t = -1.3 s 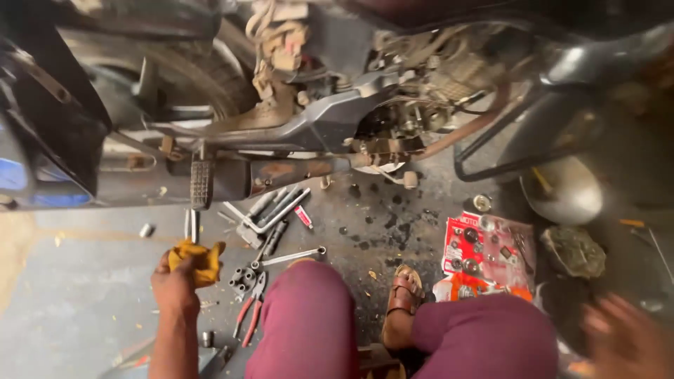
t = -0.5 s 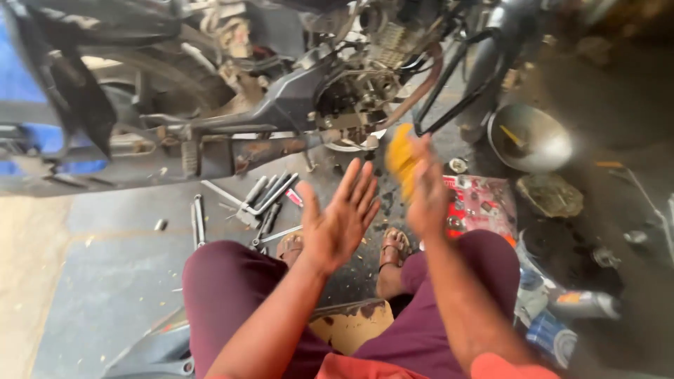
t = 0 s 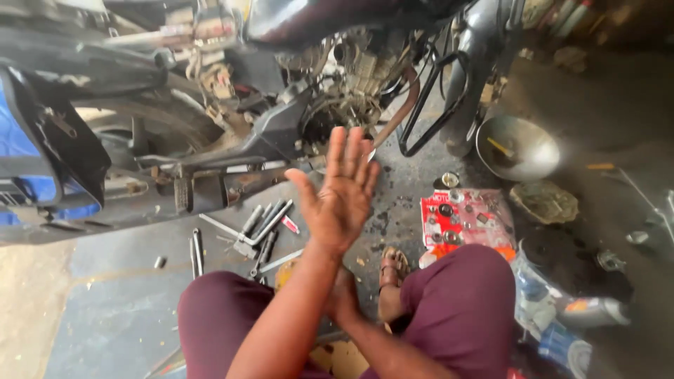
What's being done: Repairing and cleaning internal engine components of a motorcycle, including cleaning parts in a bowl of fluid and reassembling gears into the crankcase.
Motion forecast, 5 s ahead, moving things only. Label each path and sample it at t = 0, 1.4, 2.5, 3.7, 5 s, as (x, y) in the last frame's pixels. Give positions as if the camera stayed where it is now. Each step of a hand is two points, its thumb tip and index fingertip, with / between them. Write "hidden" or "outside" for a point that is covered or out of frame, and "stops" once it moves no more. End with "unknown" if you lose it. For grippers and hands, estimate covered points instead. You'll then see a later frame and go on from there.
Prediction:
yellow cloth rag: (285, 274) (383, 215) hidden (381, 215) (420, 251)
left hand: (289, 180)/(345, 138) (363, 226)/(371, 195) (348, 232)/(364, 212) (402, 275)/(402, 213) (406, 257)/(409, 218)
right hand: (355, 239)/(355, 233) (360, 208)/(360, 193) (347, 223)/(338, 210) (379, 229)/(385, 210) (454, 236)/(417, 205)

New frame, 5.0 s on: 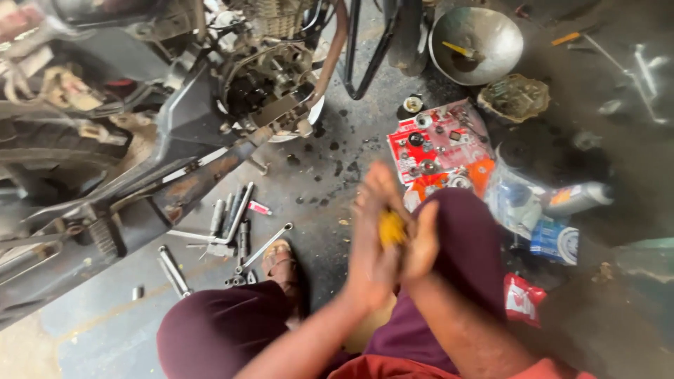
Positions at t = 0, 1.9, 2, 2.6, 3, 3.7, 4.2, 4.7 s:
yellow cloth rag: (392, 228) (347, 301) (346, 302) (328, 279) (282, 269) (315, 222) (325, 295) (357, 274)
right hand: (425, 202)/(375, 174) (252, 264)/(258, 249) (254, 262)/(259, 253) (329, 308)/(349, 230) (327, 312)/(310, 295) (344, 302)/(335, 273) (358, 210)/(354, 190) (341, 262)/(331, 240)

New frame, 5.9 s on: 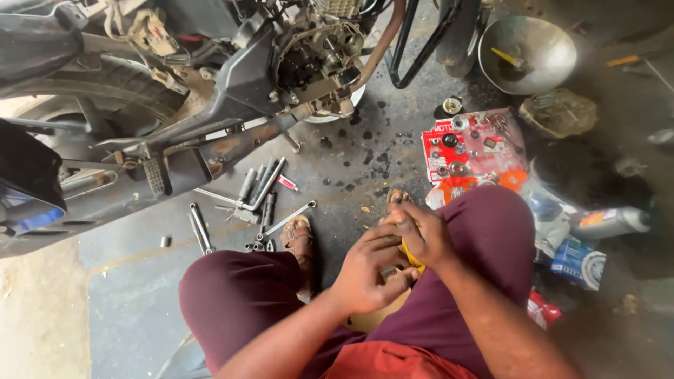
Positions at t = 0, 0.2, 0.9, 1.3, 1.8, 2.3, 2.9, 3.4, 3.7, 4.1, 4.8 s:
yellow cloth rag: (412, 256) (413, 208) (321, 172) (313, 154) (300, 163) (263, 204) (321, 187) (361, 156) (412, 184) (405, 211) (331, 188)
round steel gear: (457, 168) (457, 168) (457, 168) (457, 168) (457, 168) (457, 168) (467, 161) (472, 130) (441, 139) (404, 150) (325, 174)
left hand: (407, 280)/(403, 271) (378, 246)/(370, 209) (331, 183)/(329, 162) (316, 167)/(318, 134) (289, 178)/(307, 142) (241, 191)/(253, 171) (310, 190)/(318, 174) (349, 171)/(361, 135) (383, 216)/(395, 173) (392, 230)/(393, 200) (324, 158)/(330, 141)
right hand: (395, 216)/(392, 221) (422, 197)/(413, 194) (323, 85)/(332, 82) (350, 56)/(357, 57) (434, 161)/(428, 155) (456, 184)/(463, 172) (455, 168)/(467, 160) (509, 136)/(453, 119) (442, 192)/(418, 151) (445, 173)/(407, 160) (432, 170)/(392, 117)

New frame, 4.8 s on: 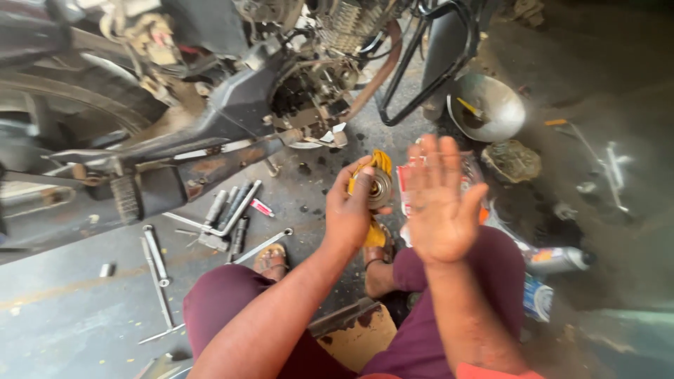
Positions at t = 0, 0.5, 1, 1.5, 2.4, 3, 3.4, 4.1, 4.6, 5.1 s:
yellow cloth rag: (375, 200) (372, 213) (371, 187) (354, 158) (304, 178) (332, 180) (322, 172) (341, 195) (339, 194) (309, 165)
round steel gear: (374, 187) (364, 193) (340, 163) hidden hidden hidden hidden hidden hidden (303, 181)
left hand: (374, 173)/(373, 159) (343, 158)/(363, 187) (362, 161)/(353, 146) (330, 155)/(341, 144) (293, 161)/(335, 150) (295, 163)/(349, 162) (288, 171)/(326, 156) (294, 155)/(348, 154) (304, 153)/(344, 165) (262, 154)/(310, 140)
right hand: (478, 187)/(435, 142) (388, 197)/(383, 188) (414, 178)/(404, 176) (379, 190)/(383, 180) (344, 198)/(335, 176) (347, 194)/(339, 178) (338, 196)/(336, 176) (337, 220)/(341, 191) (341, 206)/(336, 189) (315, 187)/(304, 164)

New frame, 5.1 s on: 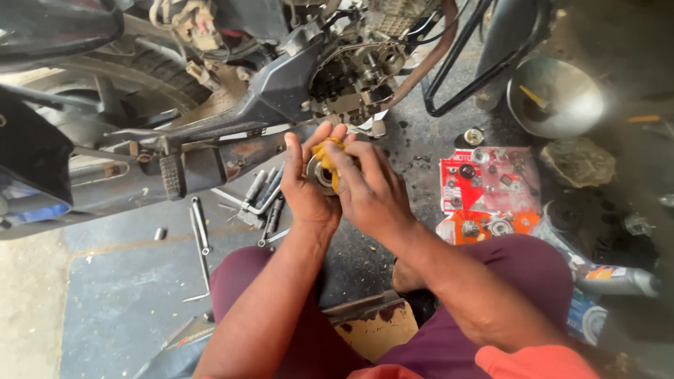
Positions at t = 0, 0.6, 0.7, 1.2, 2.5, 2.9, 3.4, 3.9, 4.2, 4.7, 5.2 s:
yellow cloth rag: (330, 155) (355, 250) (383, 191) (376, 160) (381, 219) (381, 218) (384, 215) (368, 192) (377, 154) (381, 122) (391, 93)
round steel gear: (322, 172) (328, 173) (342, 179) (371, 189) (415, 175) (408, 174) (404, 174) (401, 119) (396, 98) (404, 88) (411, 78)
left hand: (284, 139)/(335, 127) (270, 137)/(328, 128) (290, 138)/(347, 124) (349, 147)/(381, 144) (398, 183)/(401, 169) (394, 180)/(393, 173) (395, 181)/(385, 171) (365, 169)/(365, 141) (376, 133)/(376, 115) (399, 86)/(396, 86) (399, 67)/(406, 51)
right hand: (335, 178)/(324, 154) (358, 235)/(358, 228) (383, 197)/(389, 190) (386, 212)/(378, 190) (427, 186)/(425, 167) (418, 189)/(417, 167) (388, 192)/(424, 151) (382, 124)/(412, 105) (379, 99)/(409, 86) (392, 105)/(404, 89) (390, 81)/(422, 63)

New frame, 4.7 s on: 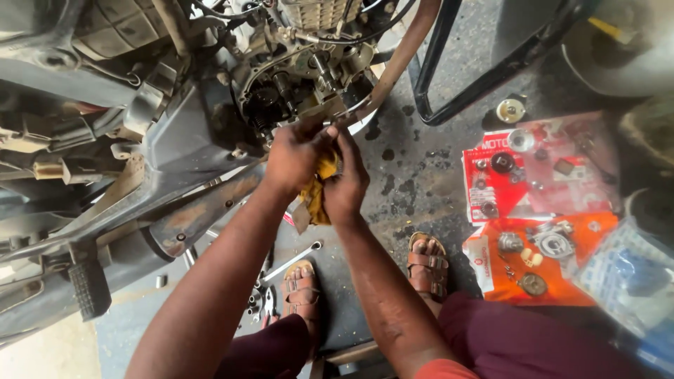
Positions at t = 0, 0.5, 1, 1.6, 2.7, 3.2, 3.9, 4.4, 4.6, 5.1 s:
yellow cloth rag: (319, 187) (322, 145) (254, 115) (308, 142) (313, 140) (310, 139) (311, 137) (309, 141) stops
round steel gear: (341, 130) (351, 110) (345, 94) (340, 86) (339, 79) (335, 75) stops
left hand: (334, 128)/(335, 121) (326, 100)/(331, 70) (309, 99)/(324, 62) (306, 85)/(313, 56) (320, 79)/(317, 67) (317, 78)/(315, 64) stops
right hand: (333, 154)/(343, 130) (322, 120)/(361, 84) (326, 110)/(360, 78) (320, 101)/(358, 70) (318, 86)/(355, 61) (316, 90)/(349, 60) (315, 85)/(349, 57) stops

